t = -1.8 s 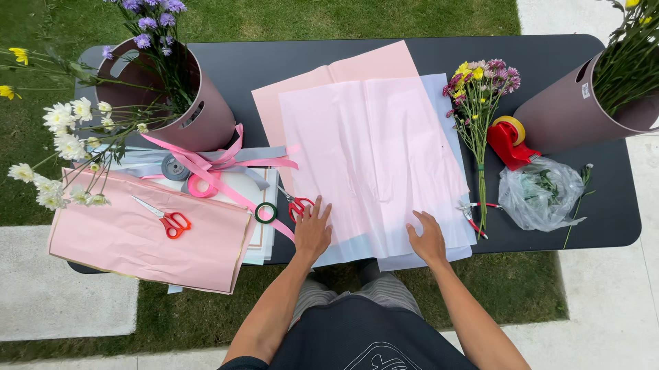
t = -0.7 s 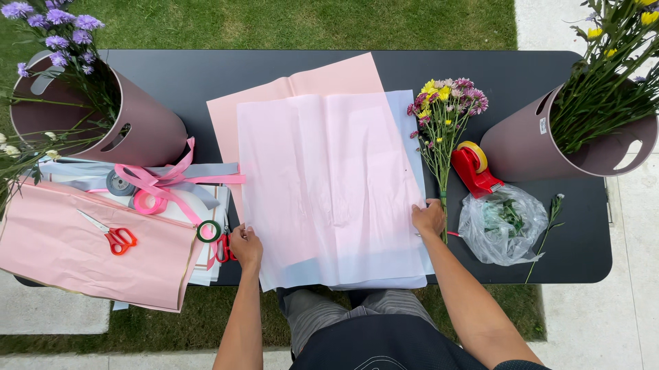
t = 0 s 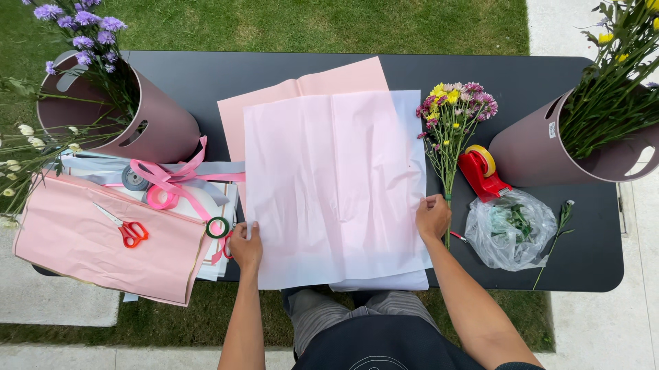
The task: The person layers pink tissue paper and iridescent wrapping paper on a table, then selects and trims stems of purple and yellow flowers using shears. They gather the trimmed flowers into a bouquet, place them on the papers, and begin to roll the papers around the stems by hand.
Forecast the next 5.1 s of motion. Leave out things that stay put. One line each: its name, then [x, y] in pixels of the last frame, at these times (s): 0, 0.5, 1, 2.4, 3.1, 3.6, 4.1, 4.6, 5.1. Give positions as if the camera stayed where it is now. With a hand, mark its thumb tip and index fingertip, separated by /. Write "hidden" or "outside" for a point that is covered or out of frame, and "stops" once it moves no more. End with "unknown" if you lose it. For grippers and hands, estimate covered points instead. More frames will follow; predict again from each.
large iridescent wrapping sheet: [337, 189] [321, 179] [313, 177] [322, 197] [255, 196] stops
small pale iridescent sheet: hidden hidden hidden [388, 205] [369, 204] [367, 202] [346, 187] [317, 217] [322, 219]
small pale iridescent sheet: hidden hidden hidden hidden [367, 206] [371, 202] [355, 189] [345, 211] [341, 214]
left hand: [255, 225]/[253, 226] [228, 199]/[228, 199] [212, 199]/[208, 199] [290, 213]/[281, 214] [320, 225]/[307, 216] [324, 220]/[323, 219] [304, 210]/[305, 210] [275, 232]/[277, 230] [302, 227]/[284, 226]
right hand: [423, 200]/[426, 203] [413, 202]/[413, 199] [406, 193]/[407, 190] [357, 225]/[365, 215] [400, 212]/[419, 203] [404, 205]/[410, 197] [397, 184]/[399, 181] [366, 219]/[363, 211] [376, 213]/[386, 208]

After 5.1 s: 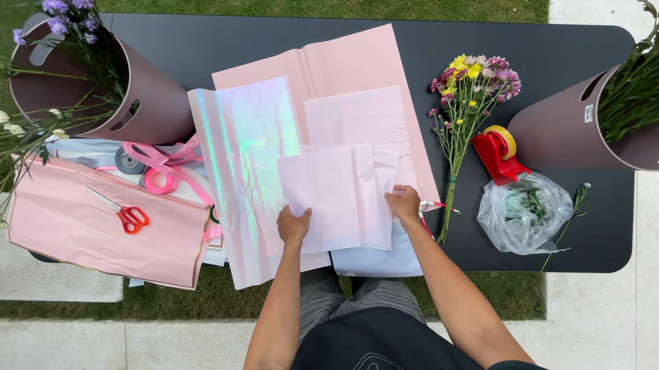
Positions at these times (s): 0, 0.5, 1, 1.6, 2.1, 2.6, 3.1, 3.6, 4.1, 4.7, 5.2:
small pale iridescent sheet: [327, 200] [284, 184] [259, 183] [249, 190] stops
small pale iridescent sheet: [350, 197] [307, 177] [278, 178] [270, 184] stops
long pale iridescent sheet: [366, 182] [366, 182] [365, 183] [389, 174] [358, 153] [354, 164] [340, 152] [345, 150] [344, 153] [336, 156] [333, 156]
left hand: [308, 210]/[289, 208] [264, 207]/[249, 209] [248, 214]/[219, 217] [355, 164]/[329, 160] [294, 149]/[289, 148] [294, 179]/[298, 178] [275, 137]/[268, 123] [278, 150]/[270, 148] [324, 196]/[310, 183] [316, 213]/[296, 201] [324, 232]/[317, 214]
right hand: [385, 194]/[394, 189] [365, 188]/[365, 180] [401, 186]/[415, 179] [420, 175]/[424, 173] [401, 183]/[412, 177] [381, 189]/[388, 189] [407, 192]/[421, 188] [390, 223]/[398, 230] [387, 215]/[389, 222] [390, 220]/[396, 227] [380, 228]/[388, 225]

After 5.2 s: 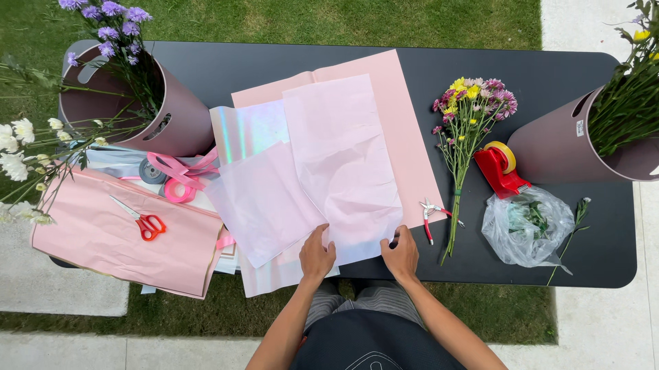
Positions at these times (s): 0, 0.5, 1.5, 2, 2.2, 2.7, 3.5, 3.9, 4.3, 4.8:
long pale iridescent sheet: [343, 170] [347, 174] [345, 173] [346, 171] [346, 170] [350, 174] [357, 177] [355, 167] stops
left hand: [332, 243]/[326, 226] [319, 214]/[308, 210] [372, 188]/[366, 161] [370, 192]/[367, 160] [369, 190]/[364, 159] [357, 200]/[358, 174] [330, 239]/[338, 238] [377, 205]/[379, 205] [378, 190]/[376, 189] [378, 182]/[377, 179]
right hand: [386, 241]/[394, 237] [396, 223]/[403, 219] [396, 211]/[401, 217] [389, 179]/[396, 178] [382, 179]/[386, 174] [405, 213]/[407, 210] [405, 219]/[415, 206] [406, 236]/[403, 227] [423, 248]/[397, 231] [401, 230]/[393, 232]

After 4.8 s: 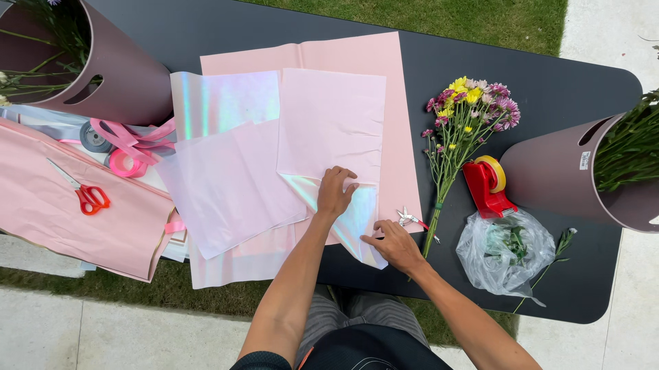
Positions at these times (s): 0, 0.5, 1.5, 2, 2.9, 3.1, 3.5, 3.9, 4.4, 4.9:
long pale iridescent sheet: [332, 159] [332, 160] [329, 169] [327, 164] [326, 160] [327, 164] [333, 176] [336, 193] [298, 178] [314, 186]
left hand: [356, 182]/[355, 178] [309, 208]/[312, 177] [274, 227]/[281, 225] [270, 220]/[271, 223] [280, 200]/[266, 194] [268, 193]/[272, 203] [278, 197]/[283, 211] [299, 194]/[294, 188] [261, 197]/[266, 198] [244, 177]/[244, 180]
right hand: [372, 237]/[363, 238] [381, 242]/[374, 215] [379, 254]/[361, 238] [364, 242]/[363, 246] [363, 214]/[366, 222] [381, 218]/[368, 225] [375, 250]/[376, 255] [403, 250]/[396, 264] [361, 239]/[376, 234] [383, 239]/[396, 240]

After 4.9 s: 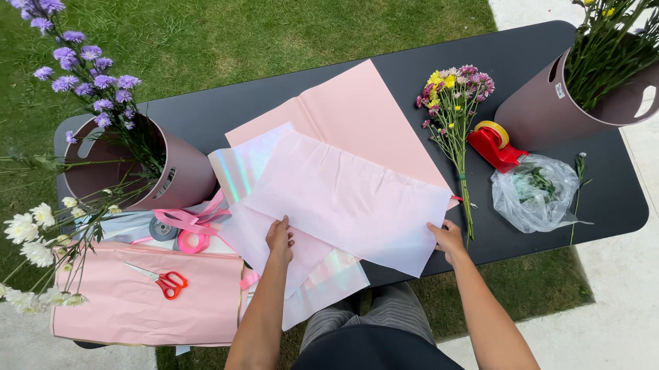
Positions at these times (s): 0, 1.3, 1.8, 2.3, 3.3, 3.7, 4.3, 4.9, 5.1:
long pale iridescent sheet: [347, 202] [356, 187] [362, 196] [361, 192] [361, 192] [361, 192] [360, 192] [355, 192] [348, 194]
bouquet of purple and yellow flowers: [455, 125] [454, 129] [412, 110] [330, 128] [338, 153] stops
left hand: [286, 216]/[287, 220] [346, 225]/[328, 218] [343, 233]/[327, 221] [337, 219]/[322, 216] [335, 220]/[326, 216] [359, 196]/[336, 192] [375, 194]/[355, 189] [373, 196]/[360, 193] [373, 201]/[363, 194]
right hand: [425, 222]/[436, 221] [458, 194]/[458, 189] [428, 192]/[425, 183] [366, 195]/[363, 193] [375, 203]/[381, 199] [395, 184]/[407, 175] [399, 184]/[401, 182] [389, 195]/[386, 192] [377, 198]/[375, 195]

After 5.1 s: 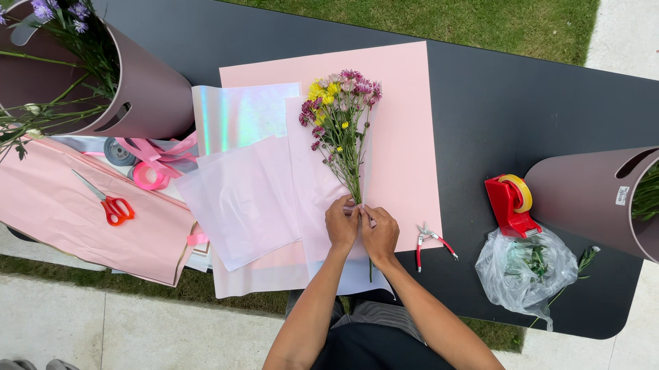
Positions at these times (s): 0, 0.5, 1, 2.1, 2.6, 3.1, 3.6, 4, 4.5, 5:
small pale iridescent sheet: [237, 203] [237, 203] [237, 203] [237, 203] [237, 203] [237, 203] [237, 203] [237, 203] [254, 210] [259, 204]
small pale iridescent sheet: [261, 195] [261, 195] [261, 195] [261, 195] [261, 195] [261, 195] [261, 195] [261, 195] [268, 198] [276, 194]
long pale iridescent sheet: [335, 195] [334, 196] [348, 196] [350, 198] [355, 197] [432, 205] [443, 225] [430, 232] stops
bouquet of purple and yellow flowers: [345, 142] [345, 143] [346, 143] [360, 145] [391, 132] [510, 137] [547, 140] [449, 159] [434, 166] [437, 175]
left hand: [360, 207]/[353, 196] [351, 207]/[356, 196] [323, 207]/[315, 198] [314, 215]/[298, 204] [322, 209]/[323, 207] [422, 195]/[431, 180] [400, 198]/[391, 183] [390, 226]/[369, 210] [274, 241]/[244, 243] [244, 226]/[205, 226]
right hand: [363, 211]/[363, 206] [355, 213]/[354, 207] [397, 212]/[400, 202] [364, 212]/[368, 201] [395, 208]/[399, 195] [472, 222]/[482, 209] [504, 228]/[513, 215] [449, 224]/[454, 213] [434, 224]/[440, 215] [370, 226]/[376, 215]

